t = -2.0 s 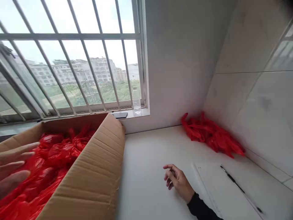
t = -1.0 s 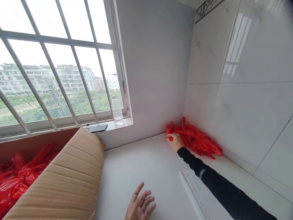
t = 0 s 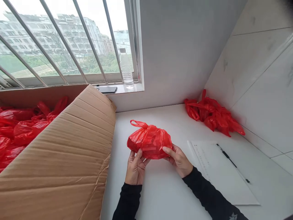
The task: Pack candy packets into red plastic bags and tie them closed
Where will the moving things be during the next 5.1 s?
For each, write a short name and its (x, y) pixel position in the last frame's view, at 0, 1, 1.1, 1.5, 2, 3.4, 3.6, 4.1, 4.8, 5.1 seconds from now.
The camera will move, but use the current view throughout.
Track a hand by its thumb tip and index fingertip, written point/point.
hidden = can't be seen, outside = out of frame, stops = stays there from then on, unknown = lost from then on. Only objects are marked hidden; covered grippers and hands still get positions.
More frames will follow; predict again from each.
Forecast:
tied red plastic bag of candy: (150, 142) (159, 144) (160, 145) (160, 144) (159, 144) (159, 146) (158, 146) (156, 145) (158, 148) (159, 149)
left hand: (142, 149)/(139, 142) (155, 153)/(150, 147) (155, 154)/(151, 148) (145, 150)/(150, 150) (154, 154)/(149, 146) (146, 149)/(149, 152) (144, 149)/(148, 150) (144, 149)/(151, 149) (154, 151)/(155, 154) (153, 151)/(155, 156)
right hand: (165, 146)/(161, 142) (165, 148)/(165, 137) (165, 149)/(163, 140) (167, 146)/(164, 142) (167, 146)/(163, 138) (166, 147)/(165, 141) (168, 145)/(170, 135) (159, 159)/(154, 149) (166, 147)/(164, 153) (168, 147)/(166, 156)

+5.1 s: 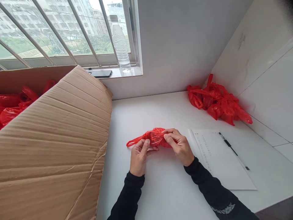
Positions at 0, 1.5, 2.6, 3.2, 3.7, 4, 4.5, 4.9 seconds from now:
tied red plastic bag of candy: (156, 137) (155, 136) (155, 138) (156, 144) (161, 148) (164, 143) stops
left hand: (151, 140)/(152, 144) (153, 143)/(150, 136) (151, 143)/(147, 133) (148, 142)/(146, 134) (154, 146)/(153, 135) (157, 146)/(151, 132) stops
right hand: (166, 135)/(163, 145) (165, 136)/(162, 143) (162, 139)/(161, 143) (160, 142)/(161, 147) (164, 138)/(163, 142) (168, 134)/(166, 135) stops

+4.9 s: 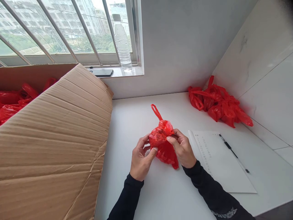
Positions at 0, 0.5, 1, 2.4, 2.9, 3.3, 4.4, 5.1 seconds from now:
tied red plastic bag of candy: (163, 144) (163, 144) (163, 144) (152, 140) (149, 139) (147, 137) stops
left hand: (157, 146)/(153, 134) (156, 146)/(153, 133) (156, 146)/(153, 134) (156, 144)/(151, 134) (152, 142)/(146, 131) (153, 145)/(145, 131) stops
right hand: (168, 137)/(166, 136) (168, 136)/(166, 136) (168, 136)/(166, 136) (166, 137)/(162, 132) (164, 138)/(161, 130) (164, 137)/(161, 135) stops

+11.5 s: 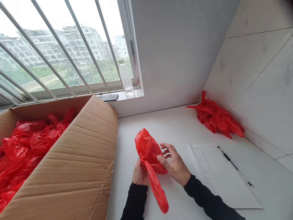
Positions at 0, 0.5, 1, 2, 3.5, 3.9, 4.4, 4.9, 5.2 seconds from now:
tied red plastic bag of candy: (150, 153) (160, 152) (155, 154) (159, 150) (156, 151) (156, 151) (157, 151) (161, 155) (163, 155)
left hand: (147, 153)/(151, 150) (155, 155)/(153, 147) (150, 155)/(147, 148) (154, 155)/(152, 147) (150, 153)/(147, 146) (152, 154)/(150, 150) (150, 154)/(148, 147) (158, 158)/(155, 151) (159, 157)/(157, 150)
right hand: (160, 154)/(160, 146) (168, 148)/(164, 148) (168, 153)/(163, 144) (164, 156)/(162, 146) (168, 151)/(165, 141) (167, 150)/(163, 145) (167, 149)/(164, 149) (166, 152)/(168, 154) (168, 149)/(170, 155)

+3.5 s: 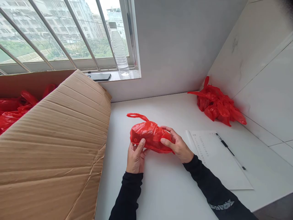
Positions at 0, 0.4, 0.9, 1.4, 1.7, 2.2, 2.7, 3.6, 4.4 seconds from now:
tied red plastic bag of candy: (151, 137) (151, 137) (152, 137) (156, 141) (158, 141) (158, 144) (160, 160) (160, 156) (159, 155)
left hand: (144, 139)/(141, 132) (146, 140)/(144, 136) (144, 140)/(142, 133) (153, 144)/(150, 137) (154, 143)/(152, 136) (152, 143)/(152, 139) (152, 143)/(154, 144) (158, 145)/(155, 137) (155, 144)/(152, 134)
right hand: (164, 137)/(162, 127) (164, 136)/(159, 131) (164, 135)/(160, 135) (163, 138)/(164, 140) (165, 136)/(167, 141) (165, 136)/(166, 140) (160, 146)/(158, 140) (162, 142)/(162, 141) (161, 145)/(159, 137)

